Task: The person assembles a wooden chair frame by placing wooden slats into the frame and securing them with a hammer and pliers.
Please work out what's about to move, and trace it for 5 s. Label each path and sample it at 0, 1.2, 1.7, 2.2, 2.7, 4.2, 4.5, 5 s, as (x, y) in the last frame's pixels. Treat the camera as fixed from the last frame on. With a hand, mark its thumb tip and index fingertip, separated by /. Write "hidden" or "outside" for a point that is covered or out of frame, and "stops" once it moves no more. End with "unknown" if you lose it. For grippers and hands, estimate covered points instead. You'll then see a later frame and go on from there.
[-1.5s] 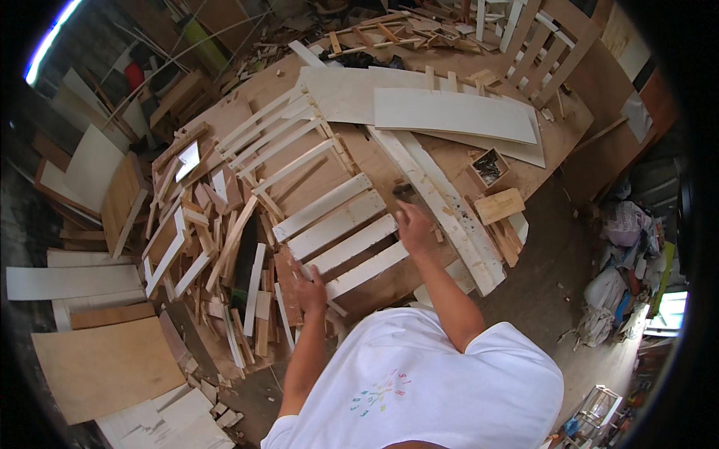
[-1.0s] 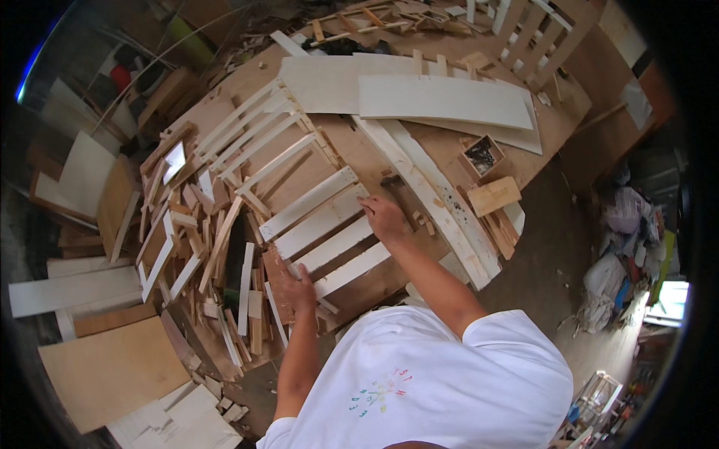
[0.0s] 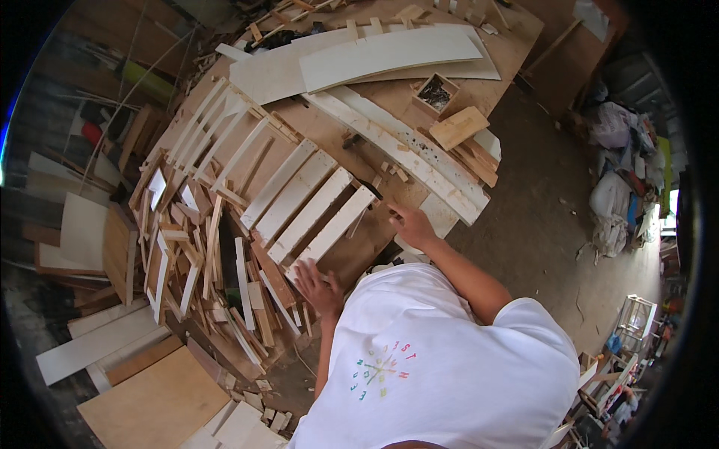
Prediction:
small metal nails: hidden hidden hidden hidden hidden (476, 122) (489, 162) (475, 164)
left hand: (324, 272)/(306, 260) (355, 300)/(332, 295) (438, 198)/(432, 188) (415, 130)/(405, 124) (426, 115)/(406, 104) (473, 131)/(467, 126) (485, 168)/(480, 162) (472, 166)/(469, 167)
right hand: (391, 221)/(387, 205) (405, 273)/(396, 267) (468, 172)/(461, 166) (461, 120)/(456, 115) (437, 108)/(435, 101) (484, 114)/(474, 114) (498, 154)/(489, 153) (482, 161)/(477, 160)

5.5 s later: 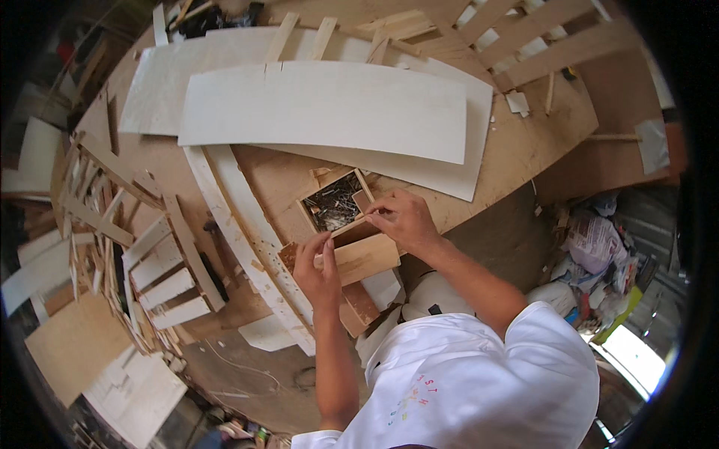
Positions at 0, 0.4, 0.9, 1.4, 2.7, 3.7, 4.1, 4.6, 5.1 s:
small metal nails: (364, 216) (355, 193) hidden hidden hidden hidden (354, 205) (332, 329) (291, 399)
left hand: (327, 246)/(327, 237) (332, 207)/(325, 196) (340, 210)/(330, 195) (350, 204)/(333, 194) (360, 208)/(357, 204) (347, 201)/(347, 198) (336, 211)/(331, 207) (341, 324)/(318, 308) (294, 401)/(290, 389)
right hand: (370, 219)/(373, 211) (360, 199)/(355, 188) (367, 214)/(358, 203) (375, 226)/(367, 220) (375, 229)/(372, 221) (375, 229)/(373, 221) (375, 222)/(374, 214) (353, 331)/(339, 326) (296, 402)/(290, 399)

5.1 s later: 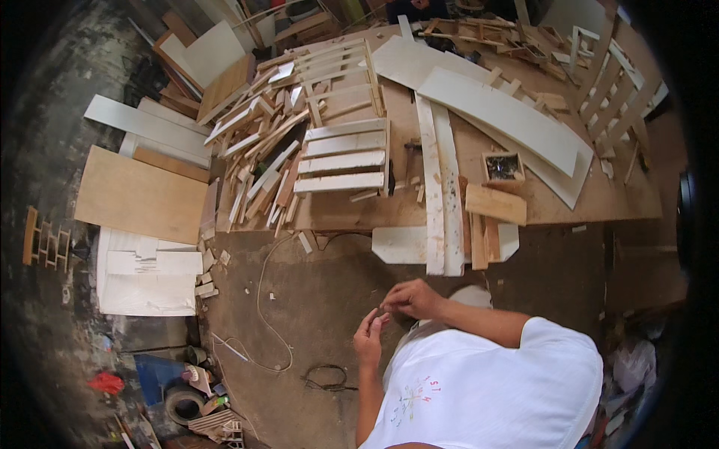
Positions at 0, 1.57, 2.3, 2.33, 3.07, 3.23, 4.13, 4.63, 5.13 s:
small metal nails: (381, 309) (386, 140) hidden hidden hidden hidden hidden hidden hidden
left hand: (378, 317)/(378, 307) (342, 205)/(348, 205) (348, 183)/(346, 172) (348, 182)/(346, 171) (352, 183)/(350, 169) (352, 184)/(350, 170) (348, 179)/(348, 170) (346, 177)/(346, 168) (347, 188)/(344, 170)
right hand: (392, 307)/(388, 301) (388, 144)/(387, 139) (386, 149)/(386, 139) (386, 148)/(386, 138) (392, 148)/(393, 143) (391, 148)/(392, 143) (356, 189)/(365, 171) (376, 164)/(390, 142) (370, 173)/(383, 153)

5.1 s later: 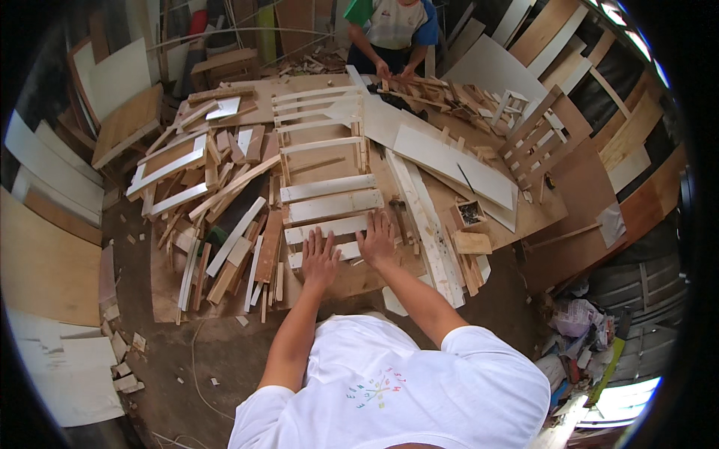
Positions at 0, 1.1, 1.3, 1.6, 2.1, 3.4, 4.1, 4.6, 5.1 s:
short brown wooden slat: (270, 245) (270, 245) (270, 245) (270, 245) (270, 245) (297, 254) (338, 229) (317, 226) (286, 213)
short white-faced wooden slat: (230, 269) (230, 269) (230, 269) (230, 269) (230, 269) (230, 269) (239, 263) (234, 248) (274, 244)
left hand: (338, 250)/(331, 231) (360, 347)/(355, 339) (367, 338)/(362, 328) (368, 325)/(363, 316) (302, 297)/(296, 289) (296, 302)/(285, 283) (235, 286)/(218, 266) (237, 264)/(241, 262) (264, 235)/(282, 244)
right hand: (360, 232)/(374, 210) (389, 330)/(388, 313) (390, 329)/(389, 312) (390, 318)/(391, 302) (354, 299)/(351, 289) (290, 269)/(297, 244) (328, 237)/(332, 230) (308, 237)/(311, 230) (299, 235)/(295, 198)

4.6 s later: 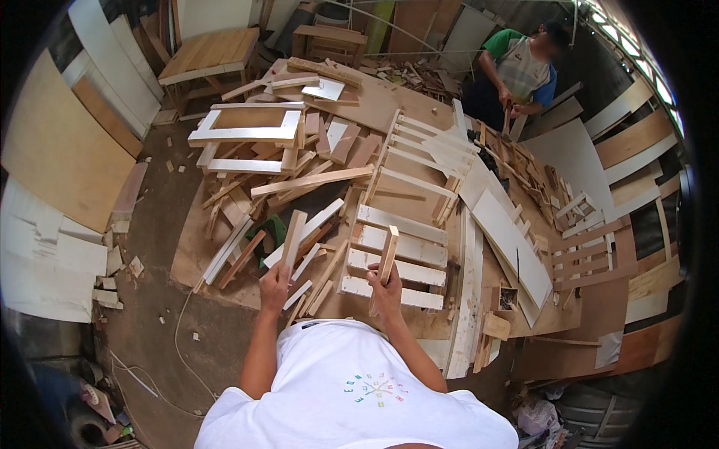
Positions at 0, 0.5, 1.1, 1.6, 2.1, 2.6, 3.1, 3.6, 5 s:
short brown wooden slat: (384, 267) (367, 250) (361, 250) (316, 254) stops
short white-faced wooden slat: (290, 249) (340, 272) (326, 283) (291, 265) (295, 272) stops
long pale wooden strip: (312, 180) (312, 180) (312, 180) (312, 180) (312, 180) (312, 180) (314, 179) (315, 223) (309, 332)
left hand: (286, 266)/(288, 263) (333, 258)/(345, 271) (316, 287)/(316, 299) (293, 274)/(292, 276) (253, 241)/(245, 234) (259, 213)/(243, 202) (276, 223)/(269, 215) (286, 278)/(281, 275) (277, 380)/(273, 364)
right hand: (370, 272)/(375, 266) (368, 273)/(382, 239) (359, 269)/(367, 243) (309, 261)/(325, 239) (315, 270)/(329, 248) (312, 272)/(323, 246) (311, 271)/(321, 244) (313, 266)/(323, 247) (292, 345)/(291, 339)

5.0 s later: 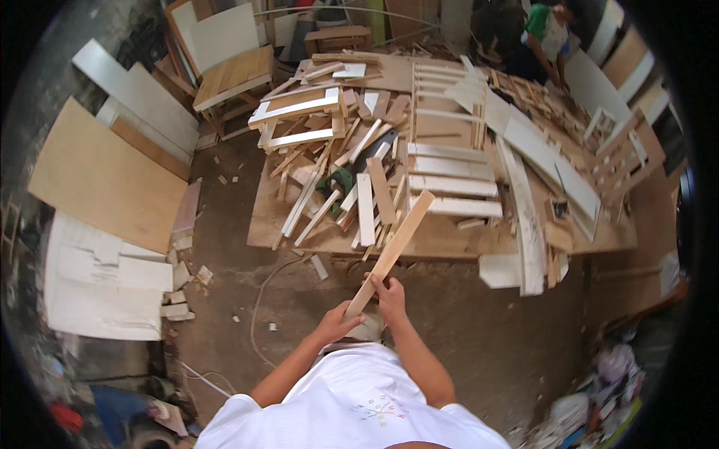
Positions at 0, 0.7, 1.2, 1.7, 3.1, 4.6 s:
long pale wooden strip: (390, 254) (321, 205) (342, 174) (335, 177) stops
left hand: (365, 315)/(359, 303) (309, 257)/(303, 252) (323, 225)/(317, 203) (395, 251)/(401, 238) (516, 266)/(513, 261) (505, 266)/(502, 263)
right hand: (375, 273)/(373, 272) (330, 226)/(324, 228) (367, 232)/(366, 231) (423, 266)/(420, 262) (539, 269)/(530, 266) (519, 247)/(513, 244)

